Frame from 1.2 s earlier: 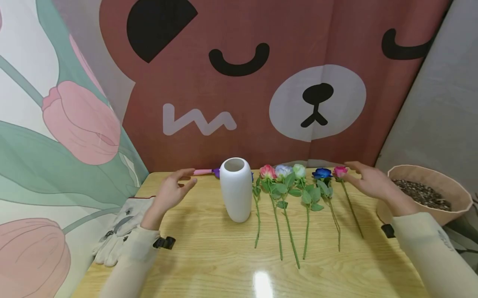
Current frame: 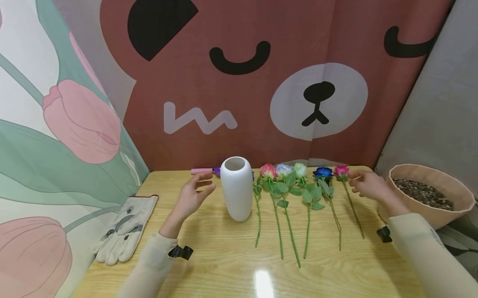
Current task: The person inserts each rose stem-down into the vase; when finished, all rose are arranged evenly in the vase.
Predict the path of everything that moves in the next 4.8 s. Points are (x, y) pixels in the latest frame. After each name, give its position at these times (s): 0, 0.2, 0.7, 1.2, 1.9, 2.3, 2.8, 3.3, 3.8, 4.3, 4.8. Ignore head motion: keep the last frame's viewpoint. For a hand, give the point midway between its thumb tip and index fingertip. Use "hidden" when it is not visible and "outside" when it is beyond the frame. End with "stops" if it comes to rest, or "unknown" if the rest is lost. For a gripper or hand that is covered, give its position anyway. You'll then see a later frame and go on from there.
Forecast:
hot pink rose: (348, 196) (348, 196) (348, 196) (348, 196) (349, 196) (347, 196) (345, 197) (345, 197) (346, 197) (346, 188) (339, 178)
left hand: (215, 179) (217, 179) (220, 178) (224, 179) stops
right hand: (350, 178) (351, 182) (352, 186) (352, 191) (352, 194) (353, 195) (349, 201) (350, 202) (350, 201) (348, 190) (340, 179)

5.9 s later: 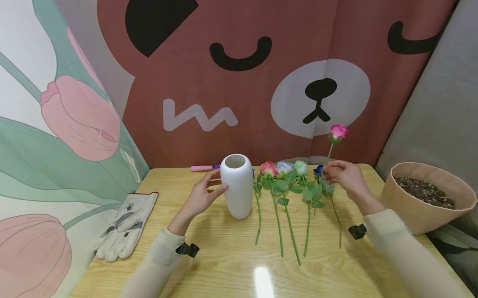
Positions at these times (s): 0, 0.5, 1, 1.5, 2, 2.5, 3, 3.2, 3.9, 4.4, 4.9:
hot pink rose: (327, 161) (325, 157) (322, 153) (319, 149) (317, 142) (313, 137) (306, 134) (304, 133) (290, 131) (276, 136) (265, 138)
right hand: (327, 167) (321, 163) (318, 158) (315, 154) (310, 148) (308, 141) (301, 136) (298, 135) (282, 136) (267, 142) (257, 148)

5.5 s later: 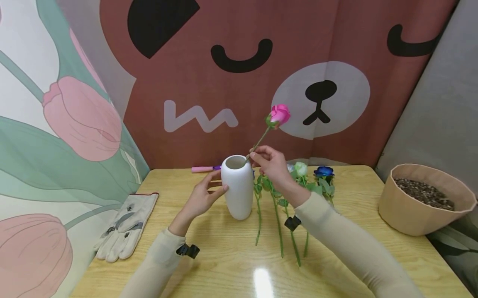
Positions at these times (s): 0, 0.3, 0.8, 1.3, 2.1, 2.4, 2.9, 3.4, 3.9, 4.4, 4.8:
hot pink rose: (261, 140) (257, 142) (254, 144) (250, 150) (232, 163) stops
right hand: (253, 152) (249, 155) (248, 156) (253, 160) (271, 165) (281, 166) (298, 169) (313, 173) (325, 180) (331, 186) (334, 193)

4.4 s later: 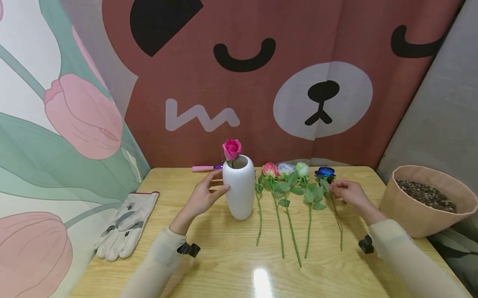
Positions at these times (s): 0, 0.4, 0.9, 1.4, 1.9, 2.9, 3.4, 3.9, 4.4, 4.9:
dark blue rose: (332, 199) (332, 199) (335, 200) (334, 200) (332, 198) (325, 179) (318, 167) (312, 153) (310, 144) (308, 134)
right hand: (332, 186) (335, 194) (336, 199) (335, 200) (333, 198) (322, 179) (314, 169) (311, 157) (310, 147) (306, 136)

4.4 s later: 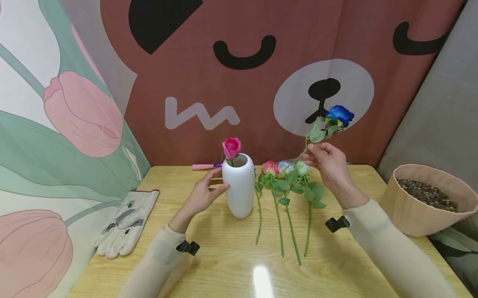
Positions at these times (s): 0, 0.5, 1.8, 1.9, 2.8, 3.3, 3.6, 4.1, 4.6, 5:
dark blue rose: (308, 144) (305, 133) (280, 135) (277, 136) (265, 139) (256, 140) (251, 142) (247, 145) (245, 150) (242, 160)
right hand: (310, 146) (306, 134) (284, 136) (282, 137) (270, 141) (261, 142) (256, 146) (248, 152) (248, 153) (263, 158)

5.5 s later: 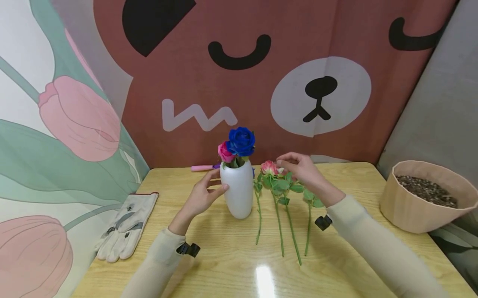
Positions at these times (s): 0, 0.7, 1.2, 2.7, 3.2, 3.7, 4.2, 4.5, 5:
pale green rose: (309, 202) (309, 202) (309, 202) (309, 202) (309, 202) (308, 196) (311, 183) (314, 172) (309, 158)
right hand: (279, 161) (301, 179) (311, 192) (315, 202) (314, 205) (316, 199) (318, 186) (319, 175) (315, 163)

